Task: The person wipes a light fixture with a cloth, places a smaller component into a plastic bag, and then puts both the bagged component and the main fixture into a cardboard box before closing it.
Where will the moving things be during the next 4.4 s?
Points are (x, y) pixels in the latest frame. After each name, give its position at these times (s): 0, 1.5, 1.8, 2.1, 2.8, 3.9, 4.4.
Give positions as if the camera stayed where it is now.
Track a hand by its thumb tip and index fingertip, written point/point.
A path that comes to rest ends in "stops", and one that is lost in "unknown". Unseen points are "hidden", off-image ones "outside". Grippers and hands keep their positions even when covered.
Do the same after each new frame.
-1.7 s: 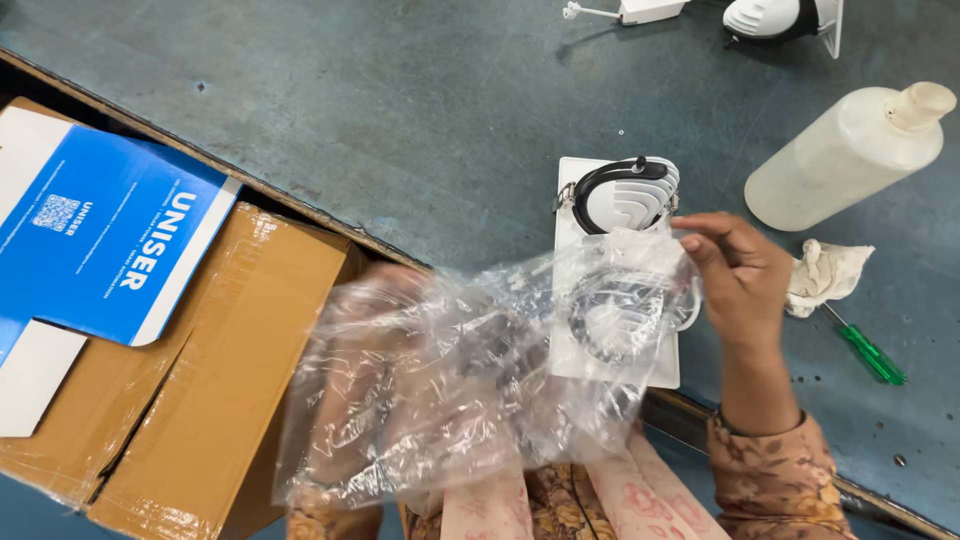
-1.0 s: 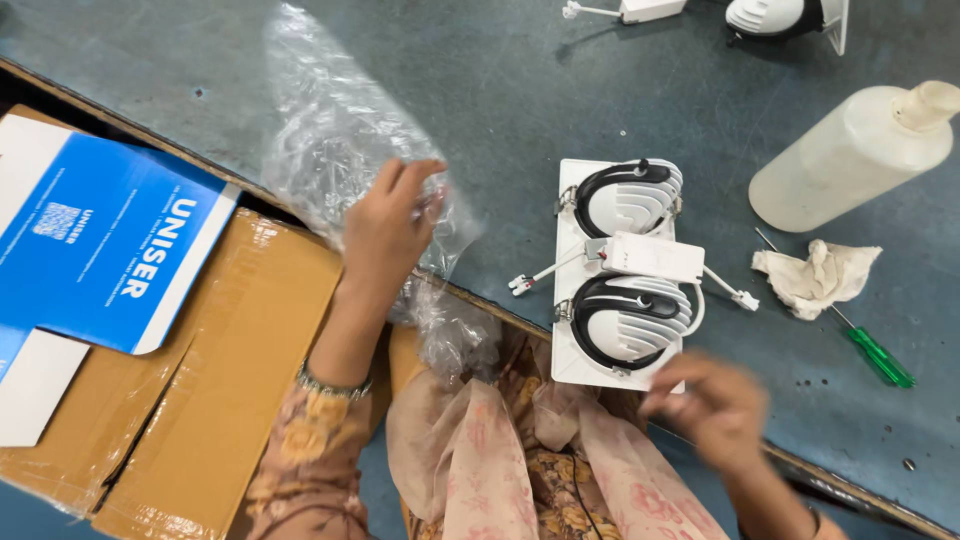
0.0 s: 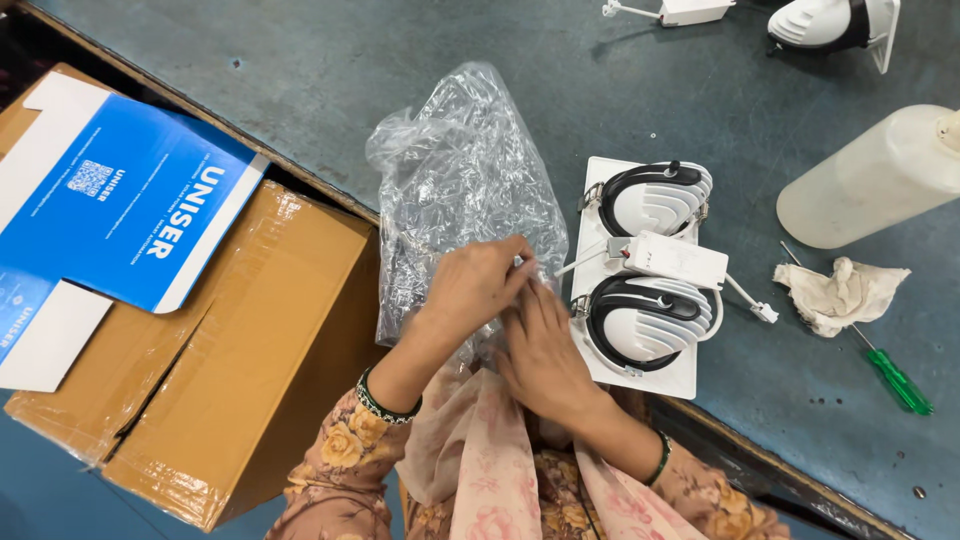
clear plastic bag: (465, 202) (502, 140) (498, 141) (495, 140) (495, 144) (486, 163) (469, 149)
white twin spotlight fixture: (642, 273) (642, 273) (650, 270) (662, 278) (697, 290) (642, 294) (583, 290)
left hand: (534, 263)/(522, 256) (544, 180)/(539, 175) (541, 179)/(539, 175) (541, 180)/(537, 175) (547, 179)/(543, 176) (573, 173)/(570, 173) (588, 168)/(582, 162)
right hand: (495, 353)/(506, 302) (640, 375)/(610, 355) (644, 369)/(616, 355) (683, 381)/(641, 368) (784, 371)/(741, 334) (759, 340)/(721, 312) (703, 316)/(656, 295)

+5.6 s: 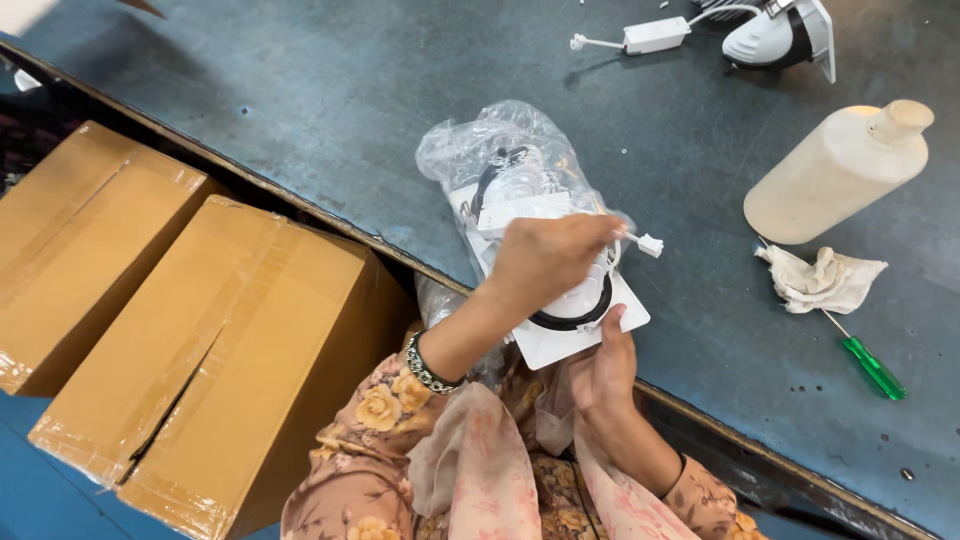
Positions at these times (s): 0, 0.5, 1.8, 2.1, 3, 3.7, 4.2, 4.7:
clear plastic bag: (510, 187) (526, 226) (474, 202) (474, 202) (295, 70) (290, 53) stops
white twin spotlight fixture: (540, 247) (537, 244) (475, 205) (475, 205) (305, 75) (299, 57) stops
white twin spotlight fixture: (780, 27) (780, 27) (780, 27) (780, 27) (780, 27) (780, 27) (780, 27) (717, 8)
left hand: (614, 240)/(621, 227) (487, 307)/(483, 284) (465, 296)/(494, 295) (534, 275)/(503, 206) (392, 72)/(362, 44) (490, 357)/(479, 345) (495, 338)/(493, 336) (488, 340)/(487, 338)
right hand: (622, 307)/(596, 290) (618, 299)/(587, 281) (576, 323)/(572, 300) (605, 319)/(603, 307) (599, 316)/(596, 305) (602, 301)/(598, 291) (730, 38)/(838, 5) (717, 50)/(722, 43)

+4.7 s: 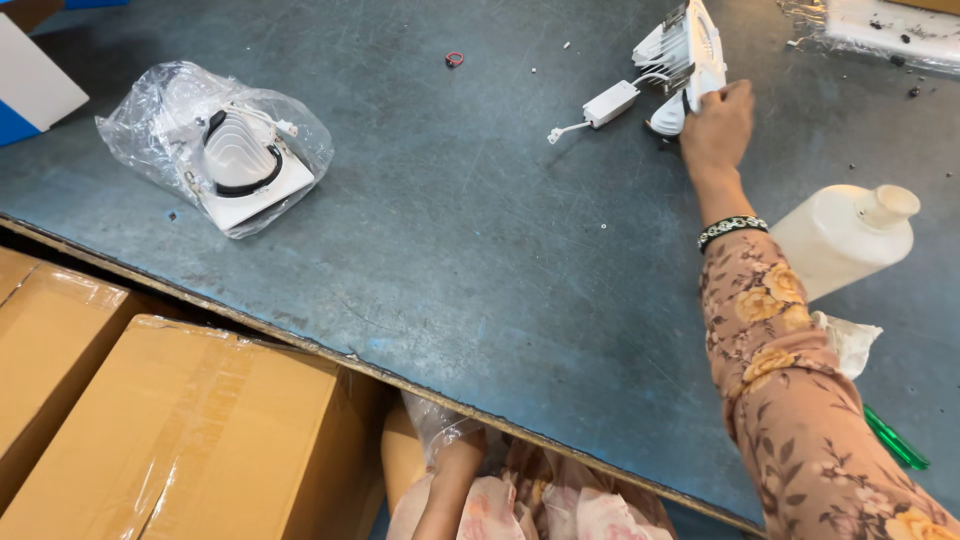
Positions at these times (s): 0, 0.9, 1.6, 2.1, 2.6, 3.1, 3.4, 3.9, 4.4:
white twin spotlight fixture: (691, 66) (622, 258) (624, 254) (624, 254) (589, 259) (589, 262) stops
off-white wiping cloth: (849, 343) (849, 343) (849, 343) (823, 341) outside (920, 168) (953, 176) outside (774, 168)
white plastic bottle: (834, 243) (834, 243) (834, 243) (834, 243) (834, 243) (828, 244) (944, 260) (866, 247) (842, 242)
left hand: (479, 420)/(476, 417) (480, 429)/(474, 435) (469, 472)/(455, 437) (656, 376)/(580, 296) (543, 325)/(511, 274) (556, 354)/(519, 300) stops
right hand: (699, 111)/(704, 104) (617, 363)/(635, 314) (561, 494)/(567, 489) (790, 354)/(819, 336) outside (822, 243)/(931, 205) outside (905, 253)/outside (821, 207)/(797, 200)

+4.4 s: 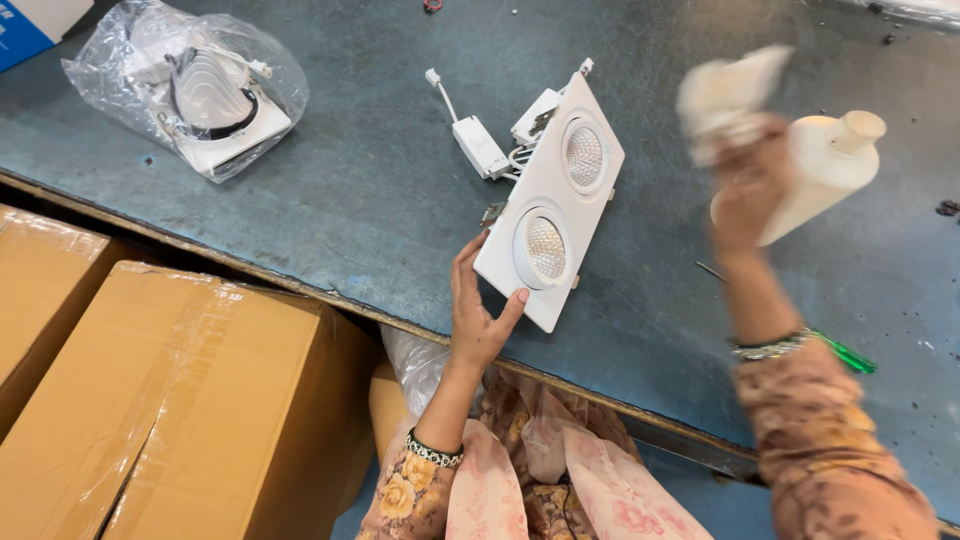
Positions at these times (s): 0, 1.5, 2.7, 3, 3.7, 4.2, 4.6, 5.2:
off-white wiping cloth: (729, 99) (537, 162) (587, 60) (593, 60) (600, 186) (548, 74) (616, 139) (591, 124)
left hand: (526, 289)/(488, 241) (527, 274)/(489, 202) stops
right hand: (771, 136)/(751, 131) (545, 203)/(544, 188) (588, 106)/(586, 97) (600, 103)/(595, 96) (603, 209)/(597, 200) (578, 125)/(567, 110) (620, 164)/(613, 158) (592, 146)/(591, 130)

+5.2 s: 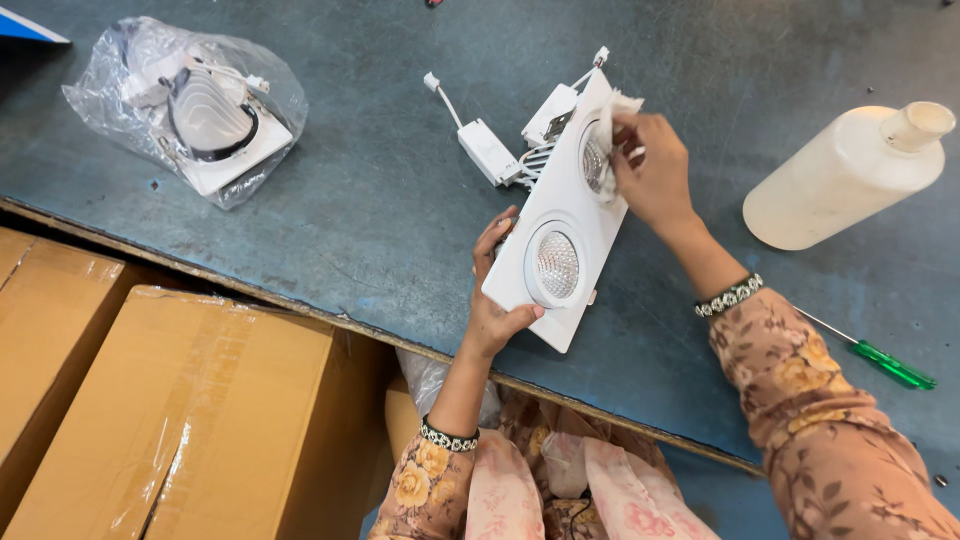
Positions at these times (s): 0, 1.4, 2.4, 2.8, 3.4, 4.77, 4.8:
off-white wiping cloth: (615, 135) (606, 185) (561, 257) (542, 272) (548, 229) (540, 182) (538, 194)
left hand: (543, 309)/(505, 219) (539, 308)/(500, 217) (542, 302)/(502, 221) (542, 304)/(503, 223) (540, 303)/(501, 220) (513, 304)/(507, 225) (512, 303)/(506, 225)
right hand: (615, 152)/(614, 136) (616, 192)/(608, 183) (569, 272)/(559, 253) (563, 293)/(551, 275) (567, 238)/(557, 235) (576, 208)/(564, 194) (568, 224)/(553, 212)

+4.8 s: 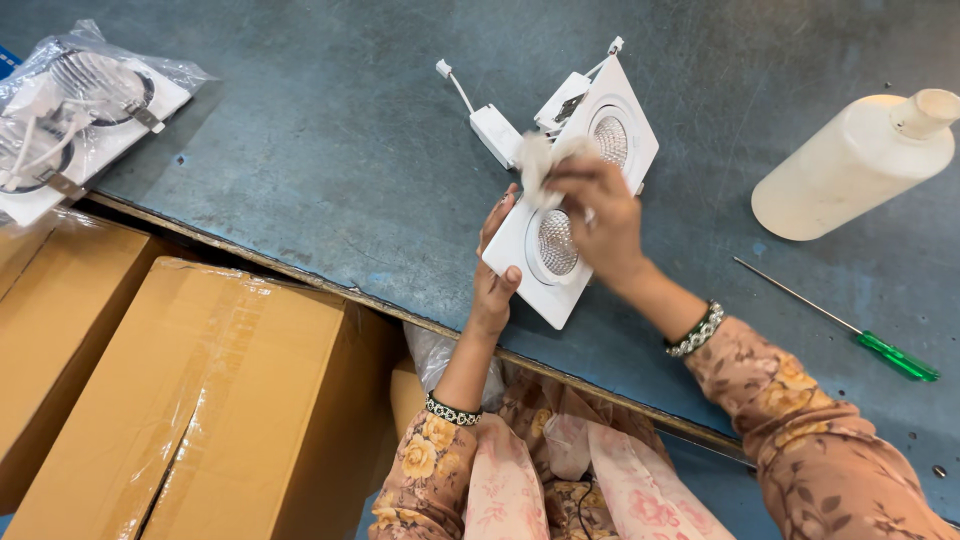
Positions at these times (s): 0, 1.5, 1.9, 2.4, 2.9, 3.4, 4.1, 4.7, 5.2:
off-white wiping cloth: (543, 168) (552, 297) (581, 285) (571, 301) (591, 162) (561, 196) (547, 302) (583, 285) (578, 284)
right hand: (571, 198)/(557, 185) (579, 323)/(565, 312) (587, 311)/(582, 304) (596, 301)/(575, 300) (613, 184)/(611, 166) (589, 213)/(576, 197) (571, 321)/(554, 316) (592, 292)/(578, 292) (591, 297)/(576, 291)

